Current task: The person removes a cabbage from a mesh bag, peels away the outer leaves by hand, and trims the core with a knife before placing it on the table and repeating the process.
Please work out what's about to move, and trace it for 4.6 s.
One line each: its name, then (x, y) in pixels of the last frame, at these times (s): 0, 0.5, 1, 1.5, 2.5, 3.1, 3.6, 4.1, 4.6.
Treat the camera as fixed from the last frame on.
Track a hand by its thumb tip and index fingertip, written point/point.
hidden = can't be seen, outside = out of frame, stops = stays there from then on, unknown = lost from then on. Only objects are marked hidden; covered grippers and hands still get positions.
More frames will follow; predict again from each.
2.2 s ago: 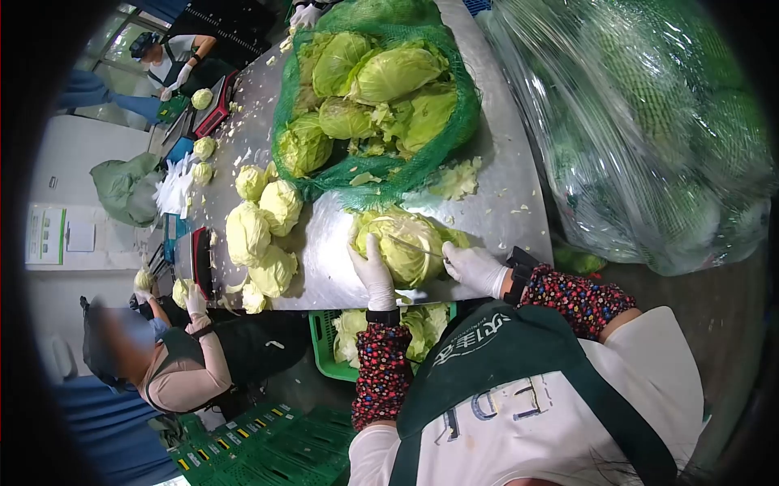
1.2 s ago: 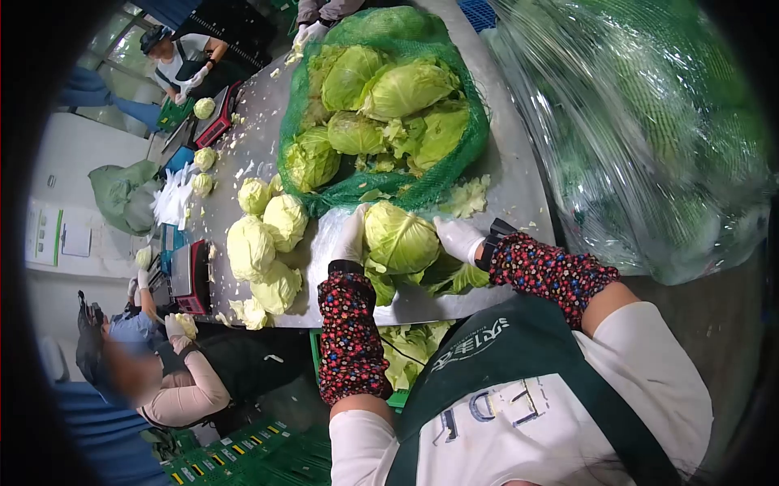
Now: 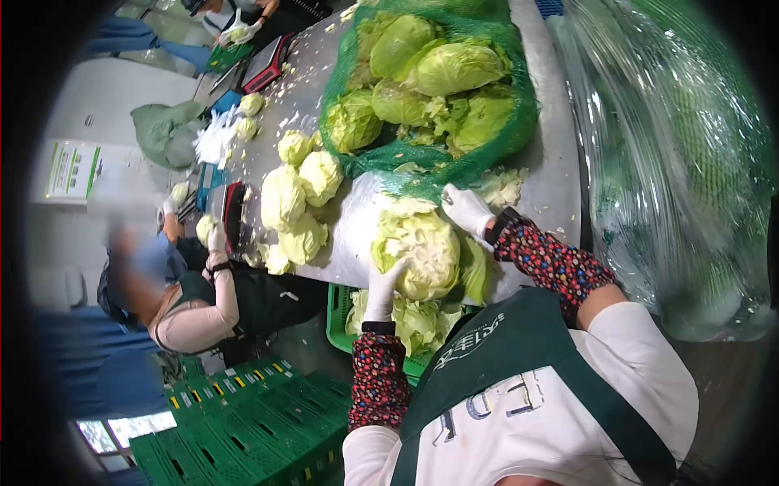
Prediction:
large cabbage: (417, 252) (443, 262) (443, 262) (447, 264) (445, 259) (446, 259) (431, 285) (427, 268) (427, 267)
curved knife: (443, 197) (444, 239) (462, 188) (460, 244) (462, 242) (472, 200) (424, 220) (441, 260) (442, 252)
left hand: (407, 262)/(388, 240) (430, 259)/(413, 236) (434, 269)/(410, 248) (431, 264)/(412, 249) (431, 259)/(415, 239) (441, 265)/(409, 250) (436, 300)/(397, 258) (430, 273)/(372, 247) (430, 272)/(378, 246)
right hand: (442, 204)/(447, 197) (460, 241)/(461, 213) (472, 202)/(476, 196) (479, 248)/(495, 240) (484, 249)/(501, 242) (480, 217)/(484, 229) (438, 231)/(456, 232) (459, 269)/(476, 260) (452, 265)/(468, 256)

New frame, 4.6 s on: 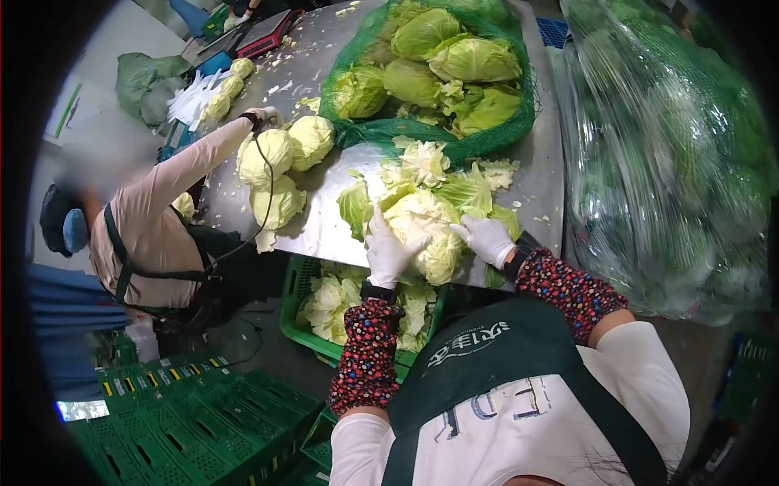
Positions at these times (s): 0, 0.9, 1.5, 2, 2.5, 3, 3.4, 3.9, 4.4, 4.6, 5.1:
large cabbage: (425, 234) (450, 230) (451, 230) (448, 235) (442, 235) (447, 235) (444, 231) (445, 233) (448, 232) (451, 229) (428, 225)
curved knife: (441, 221) (484, 178) (462, 211) (482, 182) (486, 251) (460, 234) (461, 226) (450, 208) (465, 183) (473, 186) (495, 193)
left hand: (428, 240)/(374, 208) (453, 259)/(418, 224) (456, 262)/(413, 207) (464, 264)/(425, 219) (460, 267)/(413, 226) (454, 261)/(412, 226) (450, 262)/(412, 223) (454, 262)/(413, 222) (451, 264)/(440, 201) (466, 264)/(442, 202) (437, 260)/(408, 205)
right hand: (451, 234)/(465, 229) (492, 204)/(500, 204) (483, 219)/(496, 225) (489, 198)/(486, 221) (490, 257)/(502, 259) (479, 245)/(496, 243) (481, 232)/(500, 227) (468, 217)/(482, 219) (470, 199)/(480, 204) (465, 221)/(488, 208) (494, 217)/(503, 207)

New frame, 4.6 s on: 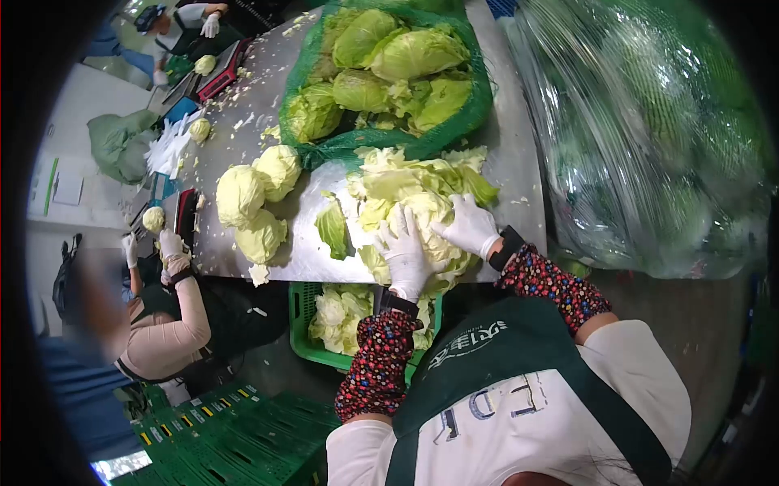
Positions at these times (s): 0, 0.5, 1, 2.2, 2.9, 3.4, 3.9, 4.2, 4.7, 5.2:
large cabbage: (424, 233) (399, 233) (416, 222) (334, 259) (377, 256) (383, 245) (378, 260) (378, 262) (369, 283) (359, 270)
curved knife: (440, 183) (464, 185) (422, 180) hidden (394, 203) (489, 164) (407, 145) (406, 162) (403, 166) (386, 207)
left hand: (446, 264)/(407, 209) (415, 266)/(375, 218) (440, 257)/(402, 216) (312, 296)/(321, 271) (348, 285)/(364, 263) (351, 272)/(370, 249) (339, 296)/(359, 262) (335, 302)/(354, 262) (331, 321)/(346, 277) (332, 318)/(342, 276)
right hand: (435, 222)/(458, 203) (467, 211)/(476, 198) (423, 203)/(429, 180) (427, 180)/(433, 172) (420, 239)/(414, 221) (481, 189)/(483, 158) (426, 182)/(431, 169) (425, 213)/(417, 169) (420, 201)/(429, 186) (409, 263)/(415, 254)

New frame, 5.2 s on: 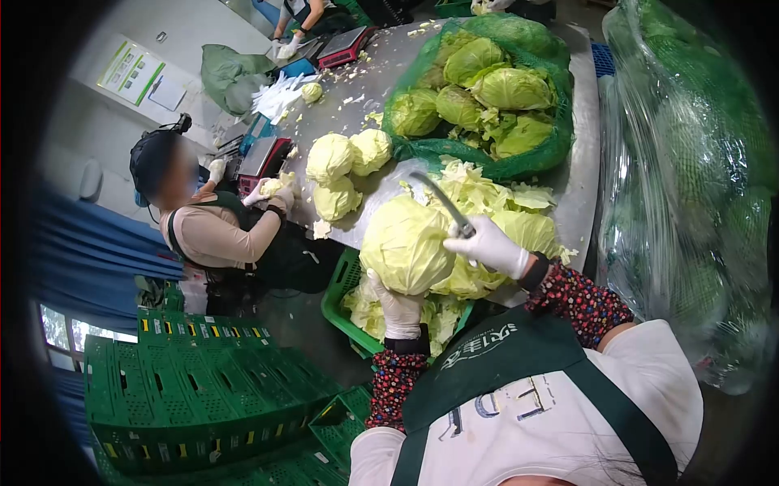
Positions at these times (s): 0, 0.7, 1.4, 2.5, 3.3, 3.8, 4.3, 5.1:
large cabbage: (405, 245) (400, 259) (396, 248) (424, 280) (335, 191) (360, 117) (375, 78) (375, 78)
curved knife: (443, 200) (448, 209) (446, 162) (478, 133) (536, 186) (509, 187) (454, 150) (357, 128)
pale trimmed cabbage: (330, 159) (330, 159) (330, 159) (330, 159) (330, 159) (330, 159) (330, 159) (320, 125)
pale trimmed cabbage: (370, 151) (370, 151) (370, 151) (370, 151) (370, 151) (370, 151) (370, 151) (358, 123)
pale trimmed cabbage: (337, 198) (337, 198) (337, 198) (337, 198) (337, 198) (337, 198) (337, 198) (323, 155)
left hand: (368, 271)/(390, 247) (366, 265)/(391, 236) (341, 275)/(369, 246) (386, 259)/(408, 242) (302, 204)/(318, 193) (340, 118)/(340, 96) (342, 164)/(306, 151) (344, 160)/(309, 162)
right hand: (445, 250)/(453, 246) (446, 256)/(449, 238) (448, 211)/(461, 185) (460, 159)/(455, 169) (532, 214)/(535, 208) (507, 209)/(510, 196) (450, 165)/(452, 152) (355, 145)/(374, 124)

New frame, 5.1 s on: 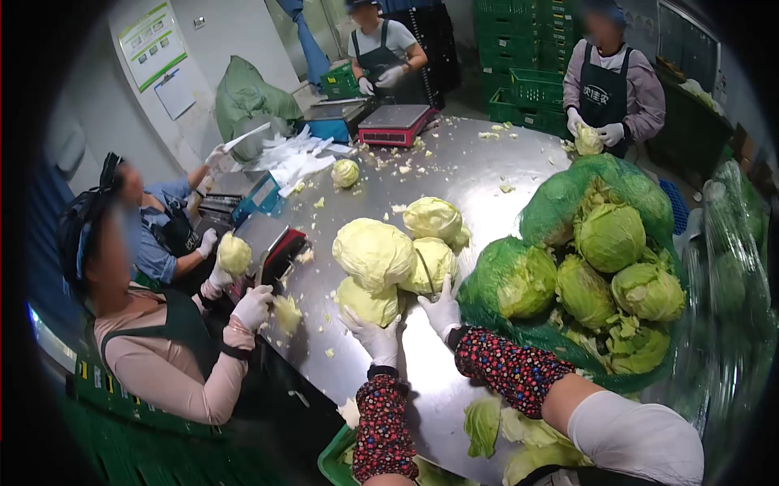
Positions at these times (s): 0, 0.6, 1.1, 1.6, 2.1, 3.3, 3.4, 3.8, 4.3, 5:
curved knife: (426, 272) (460, 296) (531, 328) (595, 355) (644, 375) (708, 298) (702, 317) (594, 440) (597, 433) (594, 411)
leafy green cabbage: (648, 292) (648, 292) (648, 292) (648, 292) (648, 292) (652, 309) (645, 343) (563, 449) (563, 442) (574, 422)
pale trimmed cabbage: (372, 252) (350, 174) stops
pale trimmed cabbage: (428, 265) (394, 188) stops
pale trimmed cabbage: (369, 301) (348, 218) stops
bunch of loose cabbage leaves: (536, 443) (536, 443) (578, 443) outside outside stops
left hand: (398, 317)/(346, 307) (442, 323)/(402, 304) (578, 454)/(588, 414) outside/(442, 485) outside (615, 325)/(624, 304) (618, 358)/(613, 349) (546, 479)/(542, 455) (566, 452)/(558, 436) (602, 416)/(597, 400)
right hand: (419, 298)/(451, 273) (470, 332)/(464, 325) (646, 438)/(654, 422) outside/(515, 476) (631, 398)/(626, 393) (693, 319)/(690, 309) (684, 358)/(682, 333) (586, 477)/(599, 434) (599, 461)/(608, 441) (597, 435)/(596, 430)

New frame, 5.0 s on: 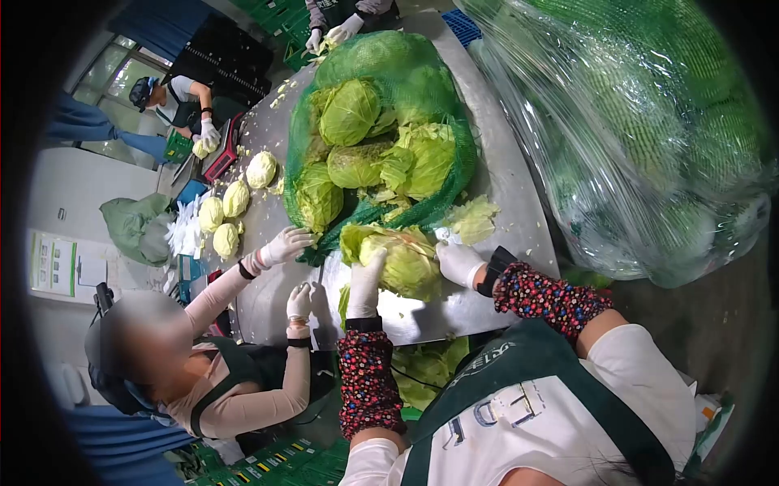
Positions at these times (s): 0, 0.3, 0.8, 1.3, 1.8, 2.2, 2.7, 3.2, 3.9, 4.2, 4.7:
curved knife: (420, 241) (419, 239) (418, 236) (417, 233) (388, 239) (433, 265) (437, 268) (439, 236) (429, 269) (423, 286) (437, 251)
leafy green cabbage: (402, 260) (416, 249) (416, 227) (405, 264) (399, 301) (404, 298) (412, 298) (426, 327) (427, 320) (423, 311) (421, 310)
left hand: (380, 248)/(380, 237) (409, 227)/(400, 227) (415, 206)/(408, 205) (403, 267)/(388, 258) (394, 314)/(377, 306) (391, 308)/(368, 314) (405, 307)/(378, 313) (413, 344)/(406, 334) (406, 329)/(395, 319) (412, 324)/(379, 312) (408, 323)/(357, 317)
right hand: (442, 258)/(442, 253) (456, 243)/(458, 247) (445, 237)/(449, 239) (437, 244)/(435, 242) (403, 252)/(409, 244) (445, 284)/(453, 276) (450, 276)/(458, 276) (442, 251)/(450, 254) (442, 295)/(440, 268) (425, 290)/(433, 276) (441, 265)/(454, 252)

